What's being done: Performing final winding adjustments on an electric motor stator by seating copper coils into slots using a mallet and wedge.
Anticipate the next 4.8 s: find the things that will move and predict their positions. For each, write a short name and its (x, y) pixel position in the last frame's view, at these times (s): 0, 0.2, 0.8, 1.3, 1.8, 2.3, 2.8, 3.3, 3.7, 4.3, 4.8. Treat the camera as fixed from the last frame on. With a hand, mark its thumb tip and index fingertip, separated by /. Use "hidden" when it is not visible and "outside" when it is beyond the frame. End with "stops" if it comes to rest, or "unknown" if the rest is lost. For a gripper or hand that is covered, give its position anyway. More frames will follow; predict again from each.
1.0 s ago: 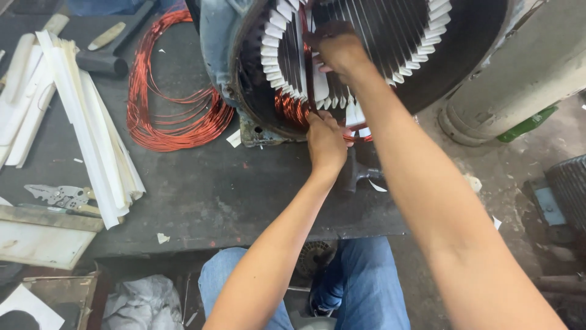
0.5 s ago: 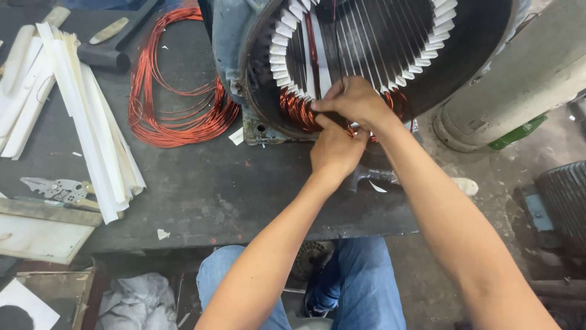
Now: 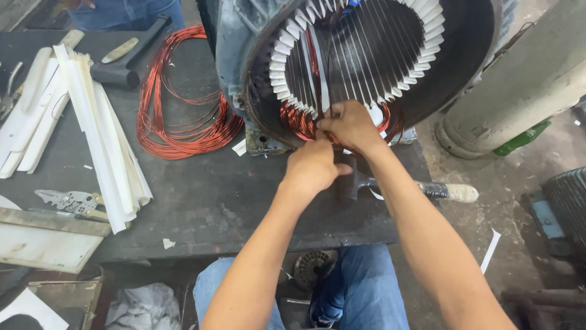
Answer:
copper winding coil: (322, 124) (319, 124) (323, 123) (321, 123) (324, 124) (327, 124) (325, 125) (325, 128) (327, 131) (338, 135) (343, 133)
left hand: (348, 166)/(319, 141) (317, 156)/(307, 136) (320, 149)/(316, 120) (314, 154)/(314, 124) (328, 158)/(320, 132) (342, 159)/(320, 120) (332, 167)/(316, 125) (334, 168)/(317, 134) (329, 166)/(316, 127) (314, 146)/(319, 129) (332, 149)/(331, 136)
right hand: (319, 126)/(324, 125) (320, 126)/(326, 126) (321, 133)/(323, 123) (321, 134)/(324, 132) (323, 133)/(323, 125) (328, 133)/(327, 128) (326, 136)/(329, 130) (324, 135)/(325, 132) (323, 137)/(323, 129) (345, 150)/(349, 142) (346, 149)/(349, 143)

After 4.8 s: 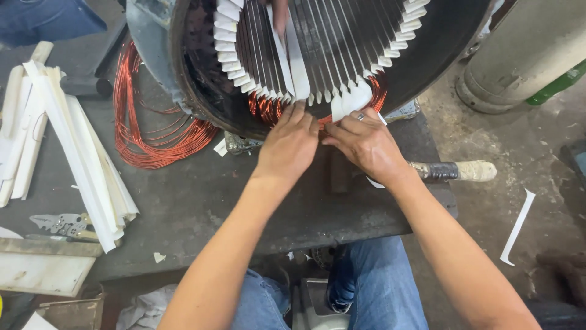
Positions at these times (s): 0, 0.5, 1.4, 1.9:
copper winding coil: (322, 119) (321, 121) (337, 123) (328, 123)
white slot guide paper strip: (295, 51) (295, 51) (295, 51) (279, 40)
left hand: (314, 138)/(312, 123) (323, 135)/(312, 128) (337, 140)/(327, 126) (334, 136)/(334, 114)
right hand: (324, 140)/(328, 131) (321, 142)/(324, 131) (344, 139)/(364, 123) (278, 91)/(279, 71)

